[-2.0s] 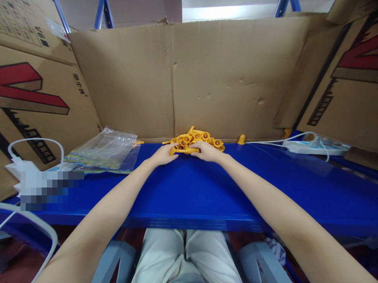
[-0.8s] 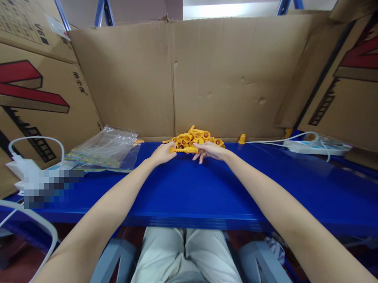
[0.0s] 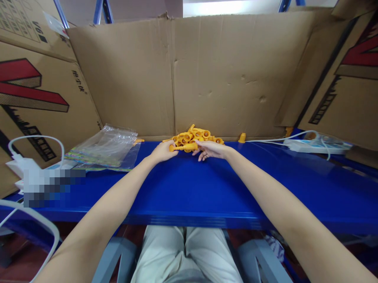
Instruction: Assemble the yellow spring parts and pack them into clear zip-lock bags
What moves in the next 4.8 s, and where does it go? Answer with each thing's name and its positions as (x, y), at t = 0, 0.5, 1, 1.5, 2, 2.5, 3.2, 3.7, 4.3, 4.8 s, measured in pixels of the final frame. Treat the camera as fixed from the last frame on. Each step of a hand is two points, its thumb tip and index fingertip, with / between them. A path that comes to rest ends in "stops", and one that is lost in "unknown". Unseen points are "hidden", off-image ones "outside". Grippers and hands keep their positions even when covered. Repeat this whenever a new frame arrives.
yellow T-handled corkscrew: (185, 148) (186, 148) (185, 149) (185, 149) (185, 149) (185, 149) (213, 119) (215, 126) (217, 134) (219, 134)
left hand: (177, 152)/(175, 150) (180, 152)/(177, 150) (180, 152)/(177, 150) (180, 153)/(176, 150) (180, 153)/(177, 150) (181, 153)/(177, 150) (145, 158)/(146, 154) (137, 155)/(139, 148) (139, 150)/(139, 144) (139, 149)/(137, 147)
right hand: (194, 142)/(193, 149) (195, 141)/(196, 152) (195, 143)/(194, 151) (194, 149)/(192, 148) (194, 146)/(193, 149) (194, 144)/(194, 148) (216, 119)/(220, 117) (216, 133)/(214, 127) (215, 134)/(215, 128) (220, 129)/(221, 128)

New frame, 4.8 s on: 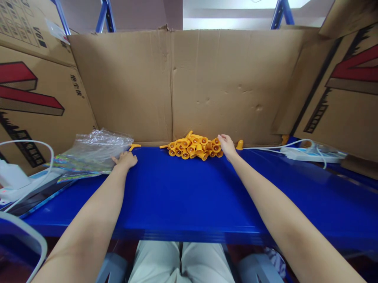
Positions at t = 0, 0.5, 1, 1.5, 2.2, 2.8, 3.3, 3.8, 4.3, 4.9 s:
yellow T-handle with metal spiral: (135, 146) (140, 148) (147, 150) (148, 153) (154, 156) (164, 161) (165, 162) (170, 162) (176, 161) (174, 159)
yellow bell-shaped sleeve: (240, 145) (240, 145) (240, 145) (239, 144) (240, 146) (231, 123) (190, 160) (193, 159) (191, 160) (189, 158)
left hand: (135, 155)/(133, 152) (139, 155)/(142, 156) (154, 158)/(155, 160) (159, 156)/(163, 156) (148, 158)/(151, 155) (161, 163)/(160, 161) (162, 164)/(161, 162) (166, 164)/(167, 162) (174, 164)/(175, 162) (172, 162)/(173, 159)

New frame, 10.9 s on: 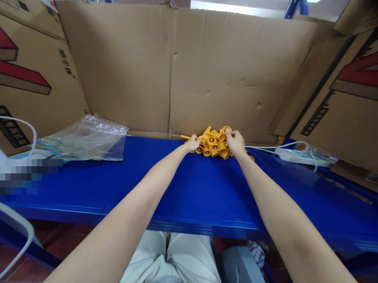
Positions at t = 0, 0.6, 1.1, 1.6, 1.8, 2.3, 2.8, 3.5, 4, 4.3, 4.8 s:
clear zip-lock bag: (89, 138) (89, 138) (91, 134) (140, 129) (145, 137) (141, 144) (138, 145) (137, 144) (141, 144) (149, 144) (162, 150)
yellow T-handled corkscrew: (187, 138) (187, 138) (187, 138) (187, 138) (187, 138) (176, 142) (175, 135) (173, 148) (172, 154) (174, 151) (168, 154)
left hand: (201, 138)/(197, 137) (144, 142)/(136, 132) (133, 144)/(133, 140) (153, 131)/(162, 126) (152, 141)/(163, 138) (143, 150)/(154, 150) (151, 148)/(151, 152) (158, 148)/(155, 150) (158, 151)/(157, 153) (168, 149)/(167, 152) (153, 141)/(153, 137)
right hand: (226, 129)/(227, 135) (222, 133)/(228, 129) (221, 133)/(227, 128) (216, 130)/(222, 118) (196, 137)/(193, 137) (174, 146)/(178, 144) (184, 138)/(184, 135) (182, 152)/(182, 146) (183, 157)/(180, 152) (180, 153)/(178, 147) (178, 157)/(175, 151)

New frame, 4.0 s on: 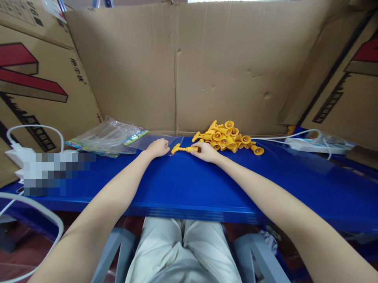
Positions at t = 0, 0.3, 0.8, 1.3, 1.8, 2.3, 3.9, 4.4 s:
clear zip-lock bag: (154, 142) (163, 141) (173, 146) (179, 144) (192, 147) (192, 149) (170, 145) (170, 145)
yellow T-handled corkscrew: (185, 149) (188, 146) (182, 150) (183, 144) (184, 143) (180, 146) (167, 146) (167, 146)
yellow T-handled corkscrew: (257, 149) (257, 149) (257, 149) (257, 149) (257, 149) (257, 149) (253, 148) (252, 119)
left hand: (167, 148)/(166, 150) (178, 146)/(176, 148) (162, 139)/(162, 135) (153, 140)/(155, 135) (165, 141)/(168, 135) (171, 143)/(172, 139) (162, 143)/(165, 145) (162, 143)/(165, 146)
right hand: (192, 152)/(189, 148) (189, 148)/(187, 143) (187, 153)/(184, 147) (189, 148)/(186, 142) (190, 148)/(187, 143) (188, 150)/(185, 145) (247, 149)/(251, 149) (249, 127)/(251, 125)

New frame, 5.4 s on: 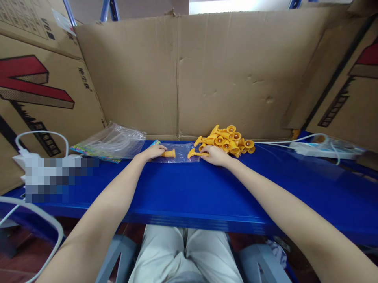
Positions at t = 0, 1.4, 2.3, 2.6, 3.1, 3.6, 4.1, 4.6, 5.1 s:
yellow T-handled corkscrew: (198, 154) (177, 154) (178, 151) stops
right hand: (201, 155)/(199, 155) (179, 158)/(176, 154) (179, 155)/(179, 149) (180, 154)/(179, 148) (179, 156)/(177, 147) (178, 159)/(174, 147) (181, 157)/(176, 149) (180, 158)/(174, 149) (189, 151)/(185, 151)

